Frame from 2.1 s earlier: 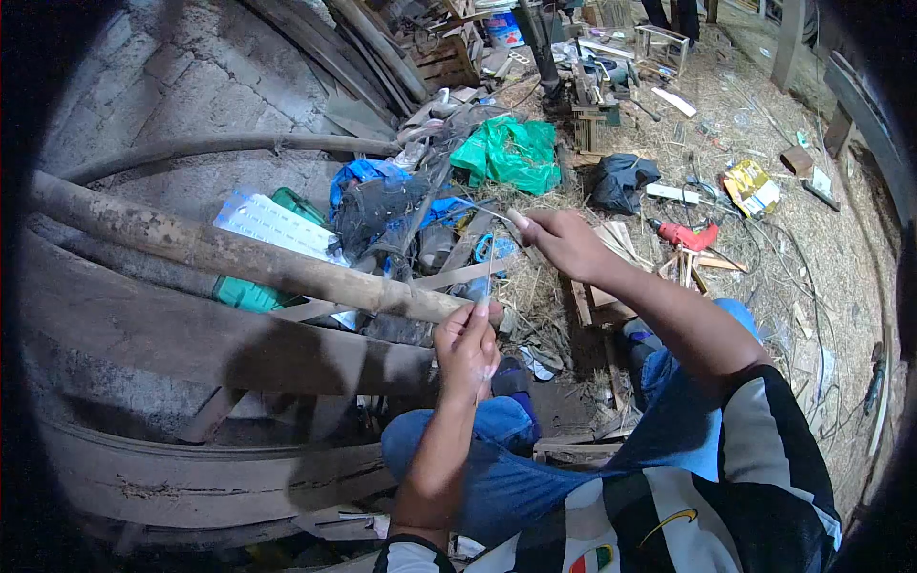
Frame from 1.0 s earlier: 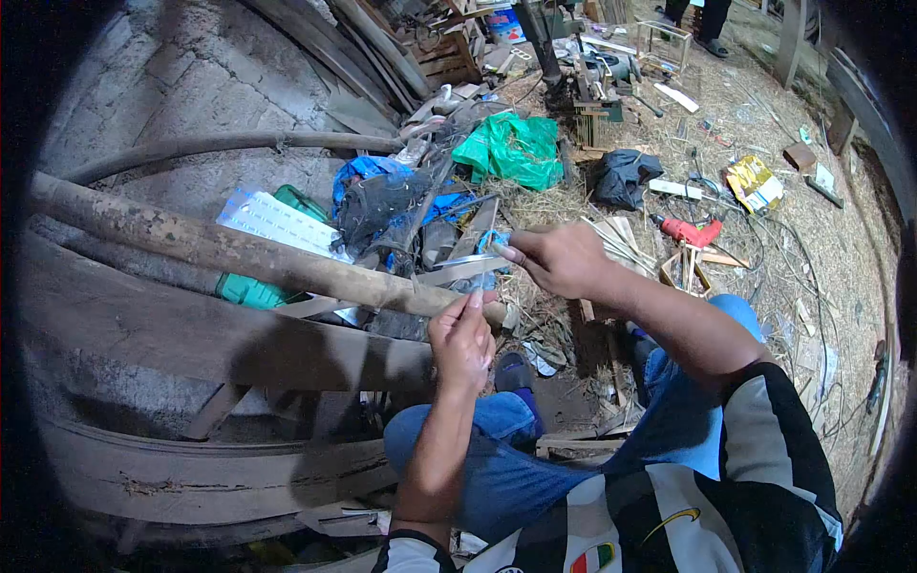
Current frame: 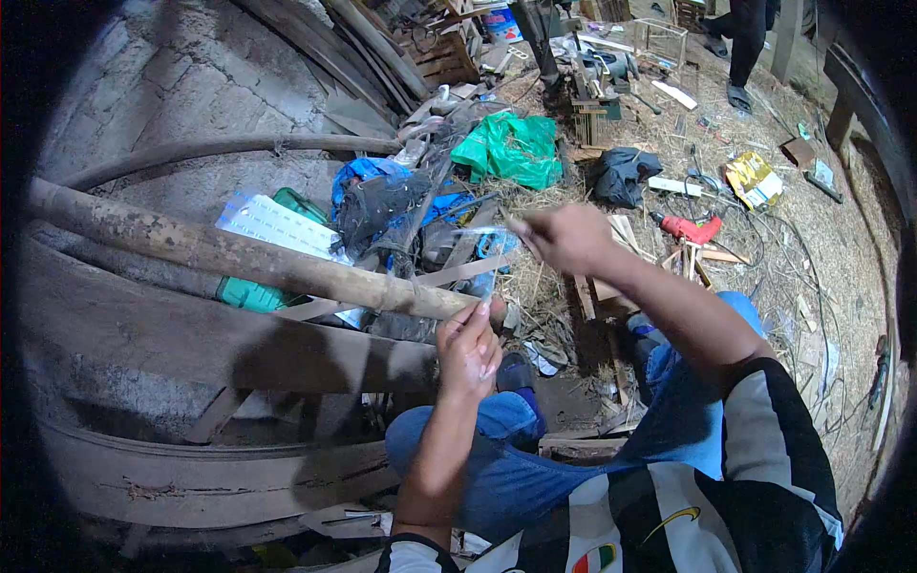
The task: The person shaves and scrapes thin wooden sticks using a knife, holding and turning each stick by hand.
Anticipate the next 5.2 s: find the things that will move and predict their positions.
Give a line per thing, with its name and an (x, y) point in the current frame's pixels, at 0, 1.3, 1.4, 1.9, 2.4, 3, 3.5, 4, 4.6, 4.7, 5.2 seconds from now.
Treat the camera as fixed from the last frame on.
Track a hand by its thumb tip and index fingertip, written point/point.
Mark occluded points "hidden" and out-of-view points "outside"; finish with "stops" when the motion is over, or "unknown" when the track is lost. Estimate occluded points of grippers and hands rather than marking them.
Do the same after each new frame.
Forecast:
knife with steel blade: (500, 229) (501, 230) (498, 235) (498, 238) (519, 184) (488, 260) (495, 226) (506, 223) (497, 228) (488, 256) (489, 252)
thin wooden stick: (487, 297) (490, 296) (491, 296) (488, 298) (493, 300) (483, 327) (478, 334) stops
left hand: (480, 305)/(500, 304) (476, 303)/(498, 305) (478, 304)/(499, 306) (475, 306)/(497, 308) (479, 307)/(502, 315) (483, 288)/(496, 283) (478, 296)/(489, 292) stops
right hand: (525, 226)/(536, 223) (518, 229)/(532, 231) (516, 237)/(531, 238) (519, 225)/(536, 231) (512, 207)/(525, 225) (506, 263)/(517, 254) (523, 233)/(539, 231) (522, 232)/(539, 229) (521, 238)/(534, 238) (512, 254)/(527, 254) (509, 255)/(529, 256)

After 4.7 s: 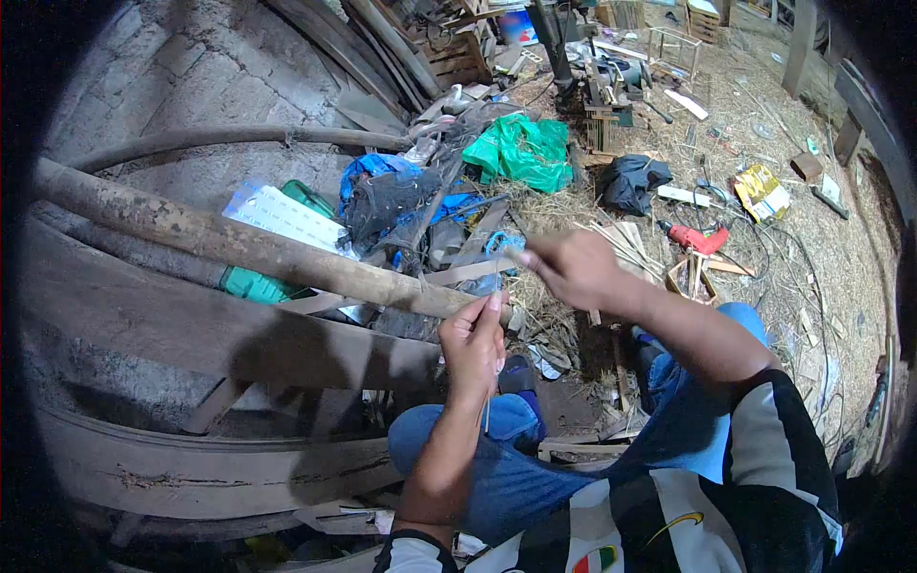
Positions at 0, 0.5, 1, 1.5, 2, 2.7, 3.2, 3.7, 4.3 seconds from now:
knife with steel blade: (503, 256) (503, 253) (503, 264) (508, 251) (527, 218) (511, 232) (511, 239) (512, 240) (502, 255)
right hand: (527, 255)/(541, 256) (524, 256)/(542, 259) (520, 267)/(531, 267) (524, 255)/(538, 254) (544, 227)/(561, 228) (533, 242)/(546, 240) (529, 246)/(549, 249) (532, 245)/(549, 247) (523, 259)/(539, 254)

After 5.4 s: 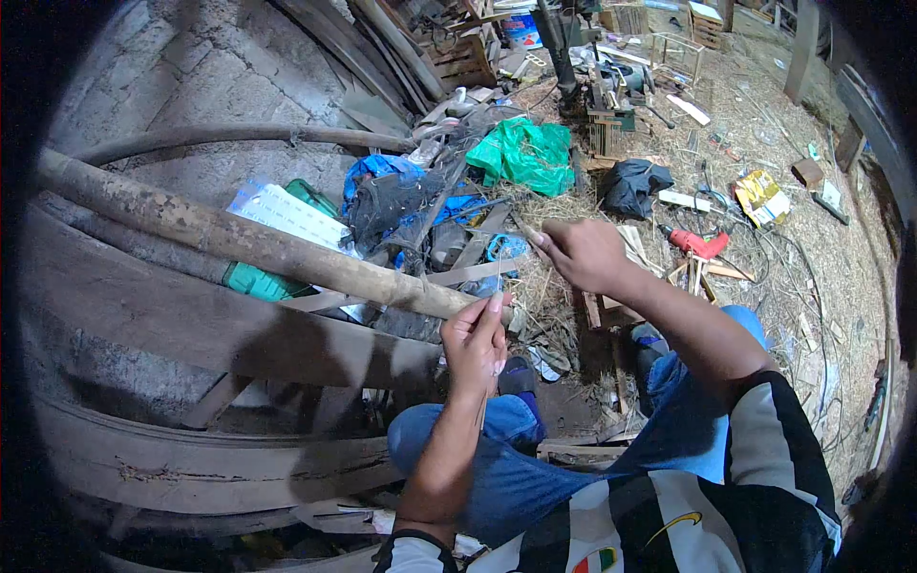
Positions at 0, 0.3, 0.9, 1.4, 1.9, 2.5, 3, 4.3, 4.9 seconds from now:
knife with steel blade: (516, 236) (516, 225) (504, 251) (494, 274) (524, 222) (515, 237) stops
left hand: (497, 300)/(509, 297) (516, 305)/(523, 302) (496, 300)/(504, 290) (486, 297)/(498, 293) (483, 302)/(493, 292) (489, 299)/(493, 291) (498, 304)/(496, 293) stops
right hand: (540, 242)/(557, 244) (512, 258)/(522, 269) (527, 259)/(532, 256) (520, 278)/(532, 268) (541, 229)/(557, 233) (533, 242)/(549, 246) stops

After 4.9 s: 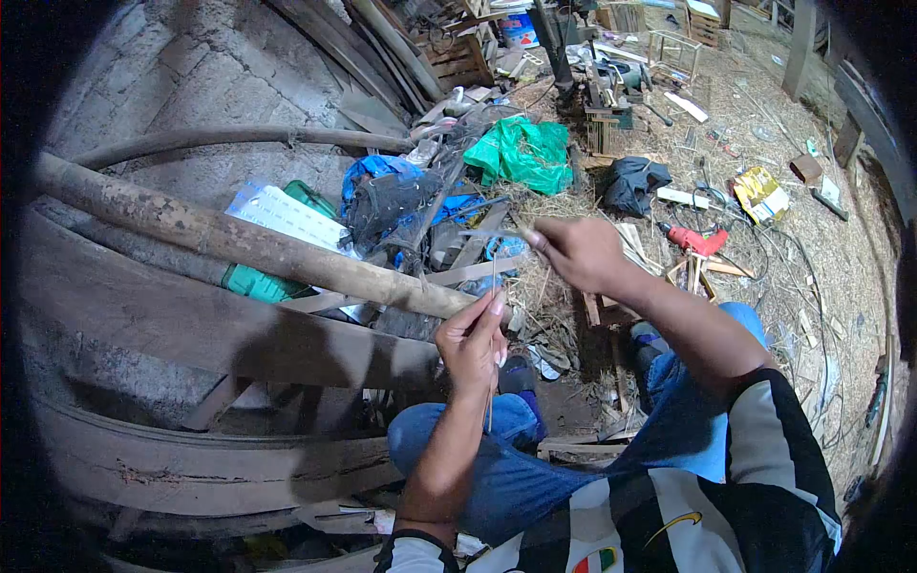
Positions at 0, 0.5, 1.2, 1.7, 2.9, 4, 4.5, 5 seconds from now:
knife with steel blade: (512, 233) (494, 273) (495, 267) (507, 243) (544, 184) (487, 284) (488, 287) (510, 245)
thin wooden stick: (493, 338) (496, 336) (495, 338) (495, 337) (486, 308) (484, 308) (492, 308) (493, 303)
left hand: (497, 303)/(496, 289) (502, 299)/(497, 286) (499, 300)/(498, 289) (501, 300)/(503, 289) (388, 318)/(468, 322) (481, 299)/(496, 295) (491, 299)/(505, 295) (491, 304)/(506, 301)
right hand: (531, 239)/(549, 243) (519, 275)/(531, 267) (518, 268)/(534, 264) (525, 257)/(539, 253) (540, 205)/(536, 220) (518, 286)/(526, 274) (517, 292)/(525, 282) (527, 252)/(533, 246)

